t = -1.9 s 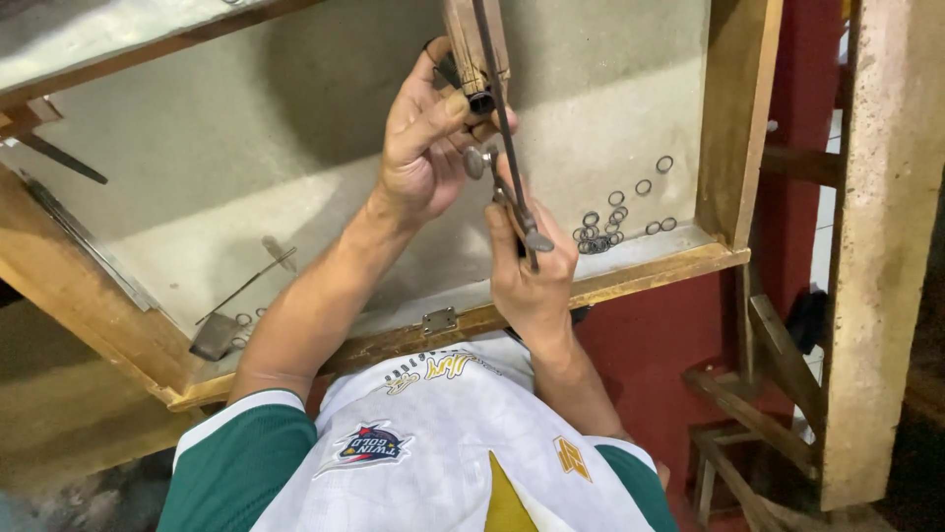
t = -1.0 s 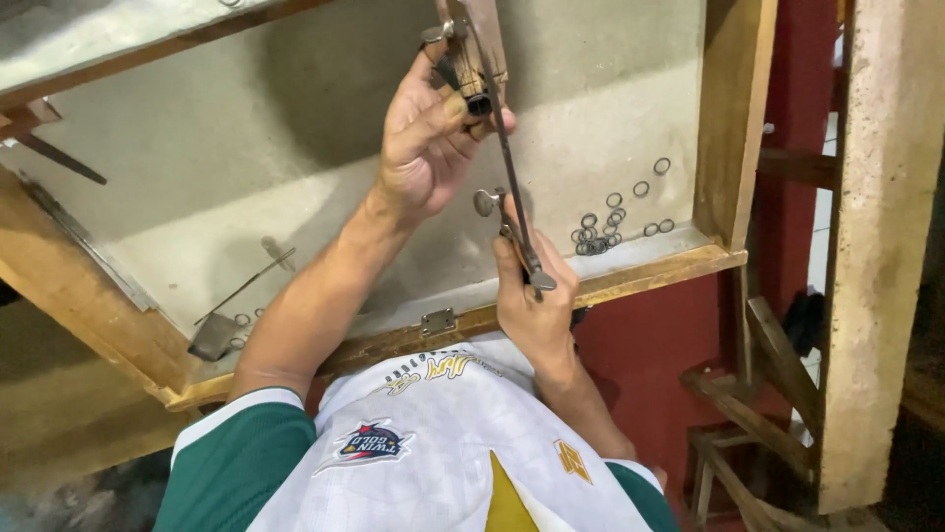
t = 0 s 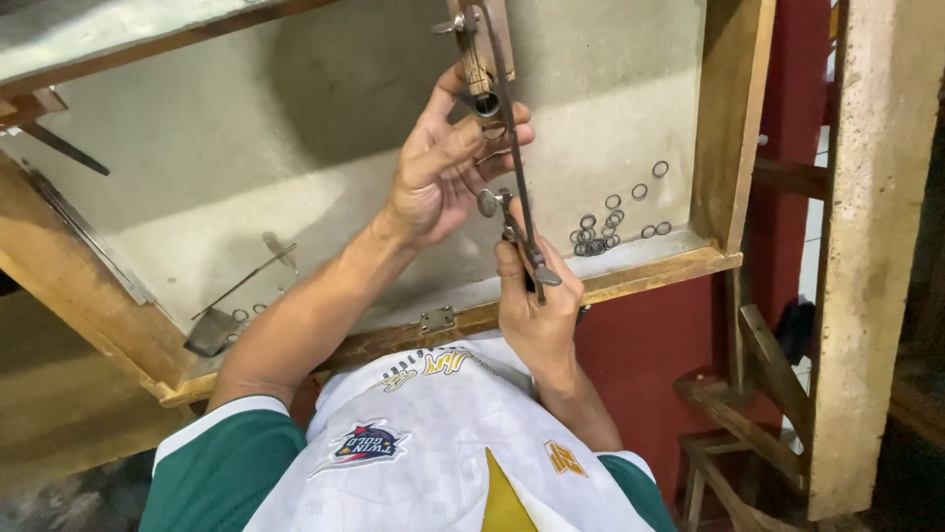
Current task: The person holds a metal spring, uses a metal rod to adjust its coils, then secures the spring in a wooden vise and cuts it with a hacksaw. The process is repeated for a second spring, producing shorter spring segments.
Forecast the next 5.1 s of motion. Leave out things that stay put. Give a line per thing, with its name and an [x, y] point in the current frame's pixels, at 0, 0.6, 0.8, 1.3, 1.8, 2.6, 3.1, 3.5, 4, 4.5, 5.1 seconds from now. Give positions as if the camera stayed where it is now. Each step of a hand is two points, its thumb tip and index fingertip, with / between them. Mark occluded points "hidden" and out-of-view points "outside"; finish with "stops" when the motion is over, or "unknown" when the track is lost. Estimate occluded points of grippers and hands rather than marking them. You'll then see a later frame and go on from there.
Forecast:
jeweler's saw with black handle: [520, 177] [540, 200] [563, 206] [627, 205] [667, 206] [658, 212] [745, 208] [653, 175] [640, 193] stops
short dark spring segment: hidden hidden [513, 235] [500, 266] [500, 275] [486, 278] [454, 225] [453, 217] [399, 196] [412, 210] [483, 260]
left hand: [479, 137]/[475, 68] [483, 220]/[501, 175] [496, 244]/[508, 205] [495, 276]/[490, 258] [497, 292]/[489, 277] [471, 290]/[478, 276] [438, 231]/[445, 219] [434, 221]/[445, 213] [432, 199]/[426, 203] [419, 219]/[414, 198] [457, 262]/[463, 243]
right hand: [504, 251]/[518, 208] [509, 285]/[526, 242] [511, 284]/[521, 244] [519, 307]/[534, 266] [530, 313]/[535, 266] [508, 319]/[515, 266] [608, 290]/[601, 258] [609, 256]/[645, 240] [273, 50]/[290, 48] [409, 223]/[416, 223] [472, 269]/[486, 272]

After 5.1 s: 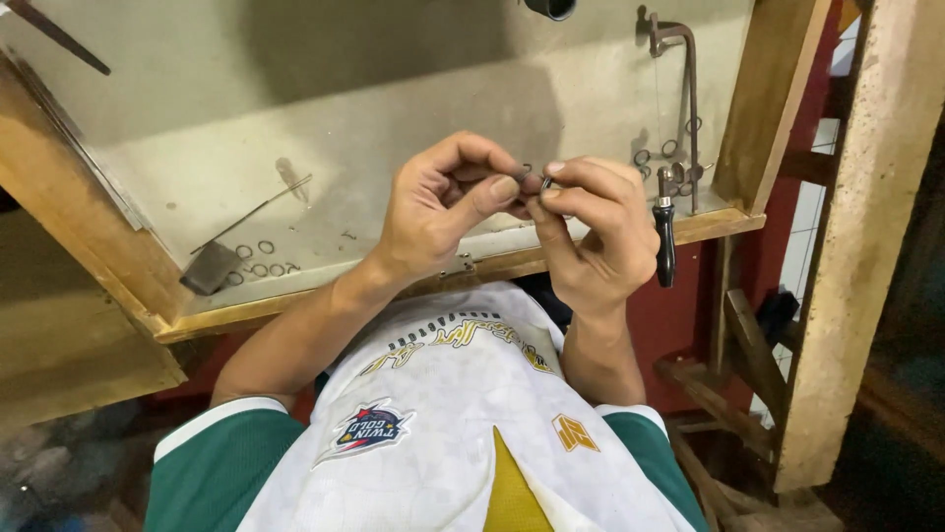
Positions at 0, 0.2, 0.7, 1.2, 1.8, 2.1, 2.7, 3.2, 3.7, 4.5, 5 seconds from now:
short dark spring segment: [539, 182] [547, 194] [560, 202] [561, 207] [556, 220] [556, 224] [555, 234] [556, 235] [549, 199] [522, 225] [532, 218]
left hand: [510, 184]/[514, 165] [531, 207]/[531, 184] [552, 216]/[549, 195] [551, 222]/[556, 201] [549, 233]/[547, 221] [549, 238]/[548, 228] [547, 247]/[552, 234] [545, 246]/[552, 235] [538, 217]/[541, 200] [504, 227]/[518, 221] [520, 222]/[524, 219]
right hand: [527, 190]/[545, 192] [541, 190]/[546, 204] [543, 202]/[571, 177] [540, 211]/[571, 183] [531, 214]/[571, 190] [535, 224]/[563, 198] [539, 210]/[560, 211] [558, 226]/[573, 213] [545, 209]/[558, 182] [527, 216]/[544, 217] [536, 207]/[553, 205]

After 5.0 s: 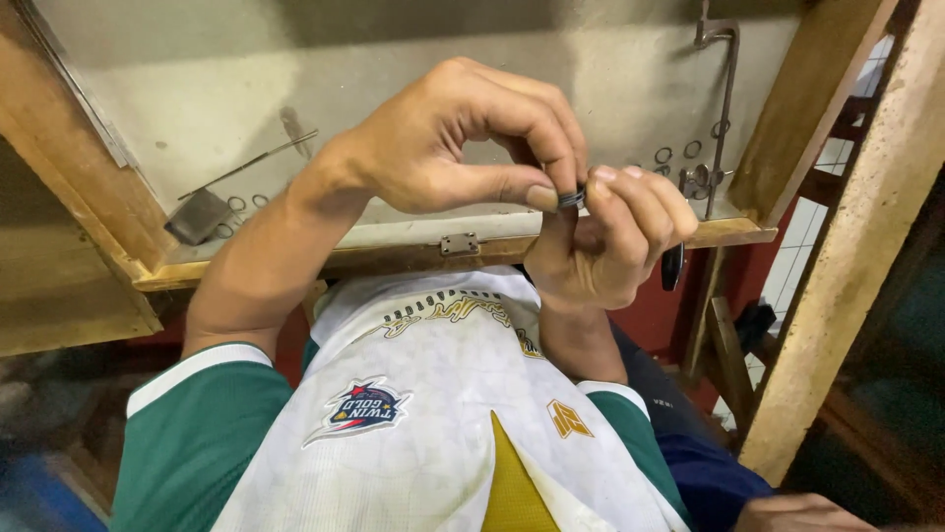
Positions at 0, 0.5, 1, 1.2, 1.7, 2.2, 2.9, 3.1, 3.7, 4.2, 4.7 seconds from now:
long dark metal spring: outside outside outside outside outside outside outside outside outside [637, 36] [642, 166]
short dark spring segment: [570, 198] [591, 146] [586, 146] [581, 157] [572, 189] [565, 188] [617, 153] [595, 106] [539, 55] [531, 46] [589, 150]
left hand: [561, 200]/[563, 199] [586, 154]/[588, 153] [579, 152]/[578, 153] [572, 163]/[578, 162] [559, 193]/[569, 186] [552, 190]/[564, 184] [606, 165]/[624, 145] [586, 96]/[601, 81] [536, 62]/[528, 55] [526, 62]/[523, 55] [583, 161]/[593, 149]
right hand: [571, 187]/[592, 187] [574, 158]/[605, 146] [572, 157]/[601, 148] [569, 170]/[602, 160] [555, 189]/[589, 190] [552, 191]/[585, 188] [619, 157]/[662, 150] [603, 113]/[631, 100] outside [604, 58]/[602, 16] [634, 159]/[603, 129]

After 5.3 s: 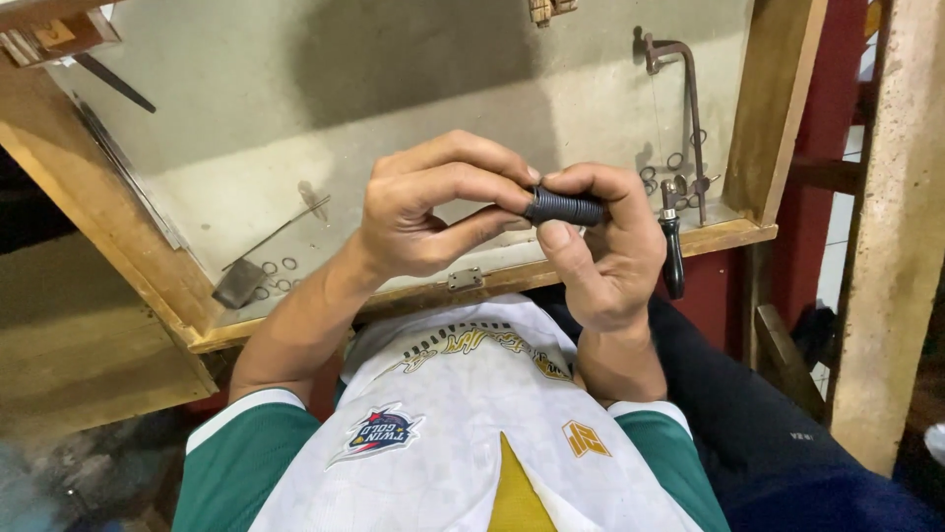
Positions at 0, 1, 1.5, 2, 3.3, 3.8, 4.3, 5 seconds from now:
long dark metal spring: [567, 208] [564, 214] [564, 217] [568, 217] [520, 173] [512, 160] [529, 149] [542, 158]
left hand: [534, 212]/[532, 205] [529, 217]/[527, 218] [531, 219]/[526, 219] [535, 221]/[534, 222] [488, 186]/[481, 177] [481, 178]/[475, 161] [496, 171]/[486, 155] [509, 183]/[498, 169]

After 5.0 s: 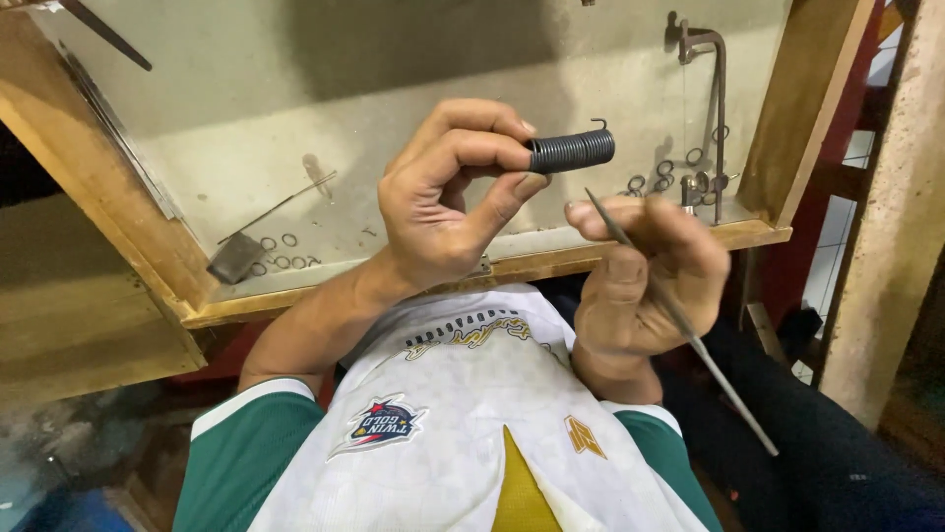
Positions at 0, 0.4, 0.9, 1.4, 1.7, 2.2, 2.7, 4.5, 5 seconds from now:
long dark metal spring: [571, 151] [575, 164] [571, 183] [570, 169] [571, 169] [569, 168] [564, 163] [547, 150] [592, 137]
thin pointed metal rod: [681, 321] [650, 326] [639, 340] [652, 339] [658, 339] [660, 340] [651, 342] hidden hidden
left hand: [535, 175]/[525, 160] [530, 188]/[529, 174] [522, 212]/[523, 200] [527, 196]/[525, 182] [529, 193]/[527, 182] [529, 194]/[527, 180] [530, 188]/[523, 176] [521, 162]/[513, 148] [463, 31]/[453, 29]
right hand: [630, 254]/[660, 214] [587, 246]/[592, 232] [577, 264]/[590, 255] [570, 232]/[582, 228] [574, 232]/[586, 223] [569, 225]/[581, 219] [565, 214]/[572, 212] unknown

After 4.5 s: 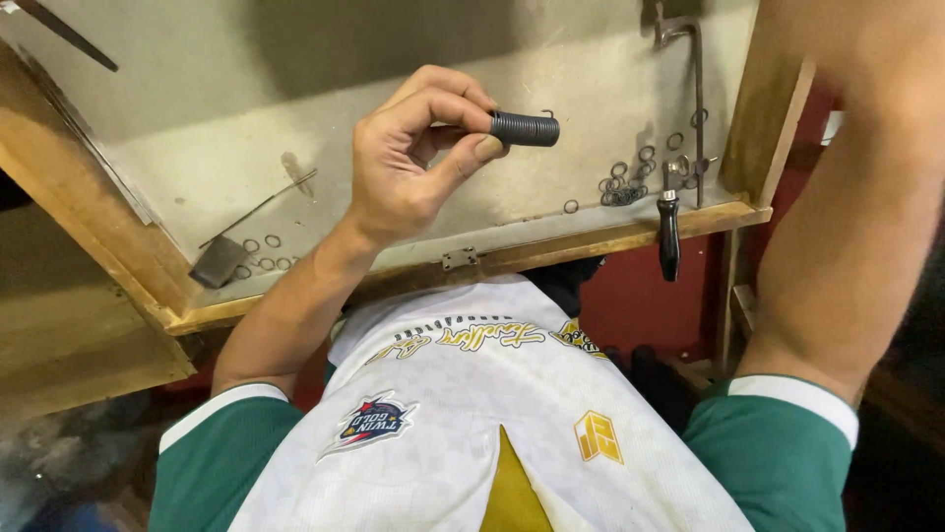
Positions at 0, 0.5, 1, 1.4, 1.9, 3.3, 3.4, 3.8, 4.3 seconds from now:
long dark metal spring: [524, 129] [570, 115] [553, 136] [545, 112] [534, 49] outside outside outside outside
left hand: [499, 142]/[490, 128] [433, 9]/[422, 7] outside [530, 102]/[536, 91] [527, 62]/[514, 19] [530, 23]/outside [532, 19]/outside [532, 22]/outside [525, 10]/[521, 7]

